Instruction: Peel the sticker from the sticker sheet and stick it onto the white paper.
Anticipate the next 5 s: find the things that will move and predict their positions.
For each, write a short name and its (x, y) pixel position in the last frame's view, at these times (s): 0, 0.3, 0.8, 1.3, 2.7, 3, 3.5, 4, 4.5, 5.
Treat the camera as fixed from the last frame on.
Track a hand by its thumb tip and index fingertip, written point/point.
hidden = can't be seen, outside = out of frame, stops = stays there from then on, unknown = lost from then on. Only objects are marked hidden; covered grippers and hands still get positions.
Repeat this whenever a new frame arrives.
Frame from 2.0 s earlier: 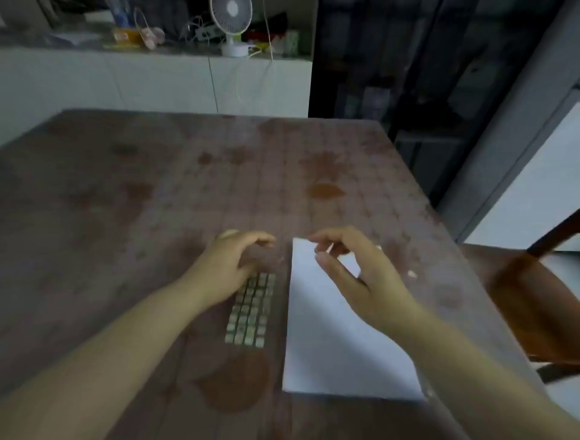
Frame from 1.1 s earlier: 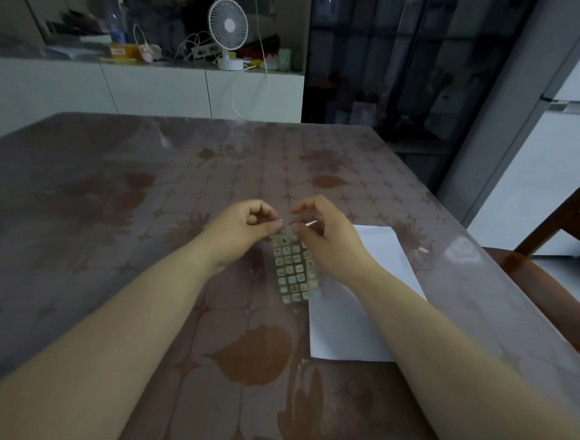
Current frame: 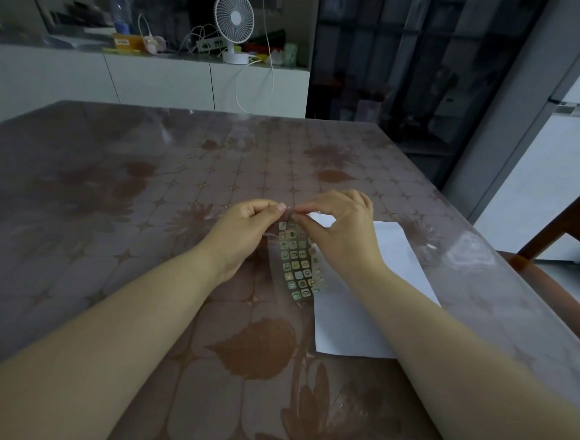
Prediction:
clear sticker sheet: (297, 257) (296, 260) (271, 258) (275, 257) (284, 258) (289, 251) stops
small square sticker: hidden (290, 217) (340, 218) (326, 224) hidden hidden hidden (320, 231) stops
small square sticker: hidden hidden hidden hidden hidden (285, 211) (297, 205) (336, 226) stops
left hand: (284, 204)/(295, 219) (285, 207)/(298, 223) (272, 214)/(274, 219) (275, 211)/(278, 216) (278, 198)/(281, 204) (276, 209)/(280, 200) (277, 214)/(278, 205) stops
right hand: (292, 211)/(291, 207) (292, 218)/(292, 217) (338, 215)/(339, 216) (324, 221)/(324, 221) (275, 216)/(277, 207) (283, 210)/(285, 200) (295, 204)/(295, 205) (335, 221)/(334, 222) (331, 222)/(331, 222) (331, 225)/(333, 220)

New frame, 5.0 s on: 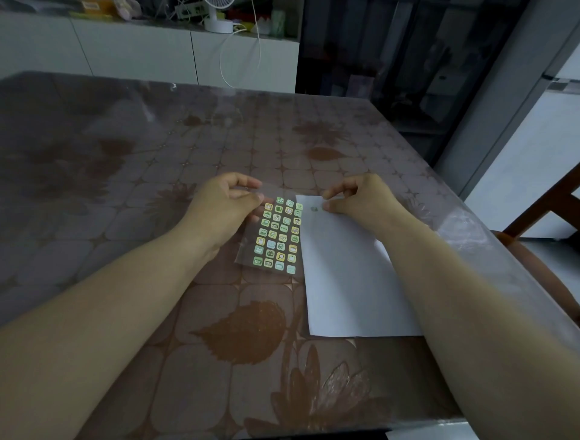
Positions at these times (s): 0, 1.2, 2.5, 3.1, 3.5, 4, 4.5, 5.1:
clear sticker sheet: (277, 231) (291, 222) (278, 228) (264, 225) (264, 225) (266, 226) (265, 225) (271, 222)
small square sticker: (325, 208) hidden hidden (312, 206) stops
small square sticker: hidden hidden (277, 189) (336, 198) (322, 206) stops
left hand: (261, 193)/(264, 185) (267, 195)/(264, 182) (268, 183)/(280, 188) (253, 184)/(266, 192) (257, 186)/(267, 193) (259, 186)/(267, 193) (256, 187)/(269, 195) (276, 196)/(273, 184)
right hand: (321, 204)/(324, 199) (299, 191)/(294, 180) (277, 189)/(277, 181) (335, 194)/(333, 200) (319, 202)/(321, 203) (320, 204)/(326, 200) (318, 187)/(320, 187) (281, 192)/(280, 176)

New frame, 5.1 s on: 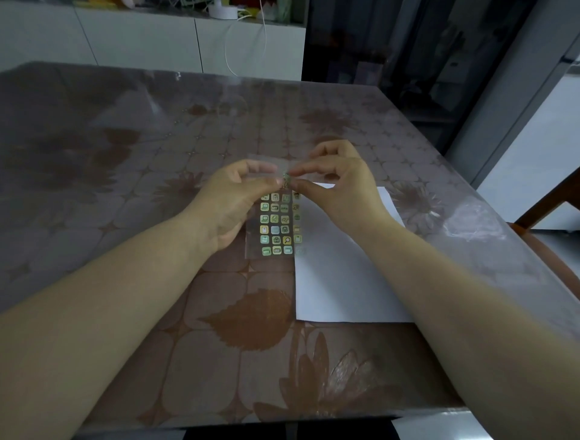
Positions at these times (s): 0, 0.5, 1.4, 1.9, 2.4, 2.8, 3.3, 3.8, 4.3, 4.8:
small square sticker: (286, 178) (282, 183) (342, 195) stops
small square sticker: hidden hidden hidden hidden hidden hidden hidden (289, 181) (322, 167) (360, 195)
right hand: (288, 180)/(288, 164) (285, 186)/(286, 181) (339, 190)/(342, 190) (340, 191)/(345, 189) (339, 192)/(341, 187) (337, 192)/(341, 186) (335, 142)/(332, 152) (289, 183)/(289, 169) (319, 166)/(323, 166) (355, 190)/(358, 193)

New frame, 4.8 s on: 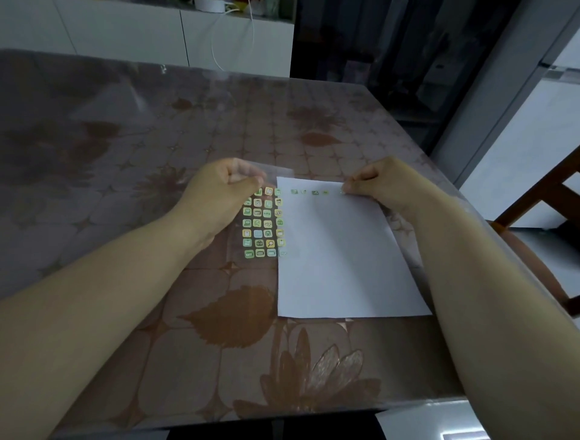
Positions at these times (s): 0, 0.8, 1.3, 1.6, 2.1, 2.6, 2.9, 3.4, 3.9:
small square sticker: hidden hidden hidden hidden hidden (272, 190) (351, 165) (346, 190) (347, 191)
left hand: (261, 178)/(267, 179) (260, 180)/(267, 180) (260, 179)/(268, 179) (260, 181)/(271, 179) (264, 184)/(269, 176) (273, 187)/(258, 165) (269, 189)/(259, 168) (277, 192)/(267, 171) (276, 192)/(269, 172)
right hand: (340, 187)/(343, 190) (334, 190)/(339, 185) (329, 187)/(340, 188) (337, 138)/(341, 164) (275, 186)/(276, 175) (272, 190)/(271, 185) (344, 165)/(345, 173) (343, 184)/(347, 190) (345, 185)/(345, 184)

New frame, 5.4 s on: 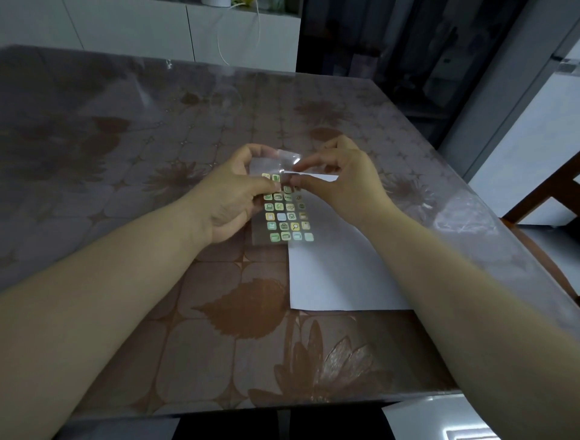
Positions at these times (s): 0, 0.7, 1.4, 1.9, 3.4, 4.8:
clear sticker sheet: (285, 200) (274, 195) (261, 201) (261, 203) (275, 198) (270, 185)
small square sticker: (286, 178) (289, 169) (307, 187) (305, 197) hidden (303, 199)
left hand: (281, 188)/(283, 156) (278, 173)/(278, 152) (284, 177)/(269, 161) (285, 179)/(271, 162) (276, 188)/(279, 168) (283, 171)/(280, 155)
right hand: (287, 177)/(291, 166) (292, 164)/(291, 150) (305, 183)/(308, 187) (301, 191)/(303, 191) (306, 162)/(303, 163) (287, 170)/(289, 159)

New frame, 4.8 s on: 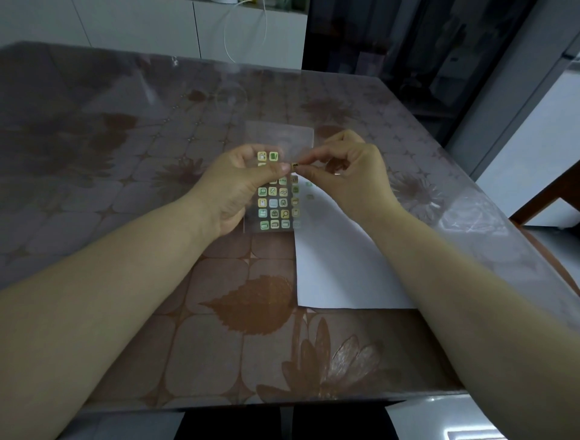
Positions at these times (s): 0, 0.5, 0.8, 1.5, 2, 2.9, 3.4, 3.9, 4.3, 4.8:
small square sticker: (295, 167) (296, 169) (305, 164) (296, 172) (323, 194) stops
small square sticker: hidden hidden hidden hidden hidden hidden hidden (289, 173) (317, 158) (331, 194)
left hand: (290, 168)/(288, 152) (292, 169)/(290, 155) (288, 168)/(284, 157) (291, 172)/(286, 161) (284, 173)/(275, 162) (282, 175)/(279, 164) (283, 181)/(281, 165) (282, 171)/(282, 155) (278, 171)/(280, 155) (275, 166)/(275, 153)
right hand: (294, 167)/(296, 156) (297, 170)/(299, 161) (310, 167)/(315, 164) (293, 172)/(299, 166) (324, 191)/(319, 188) (317, 192)/(339, 180) (323, 164)/(324, 161) (292, 171)/(288, 159) (314, 159)/(314, 160) (328, 191)/(329, 191)

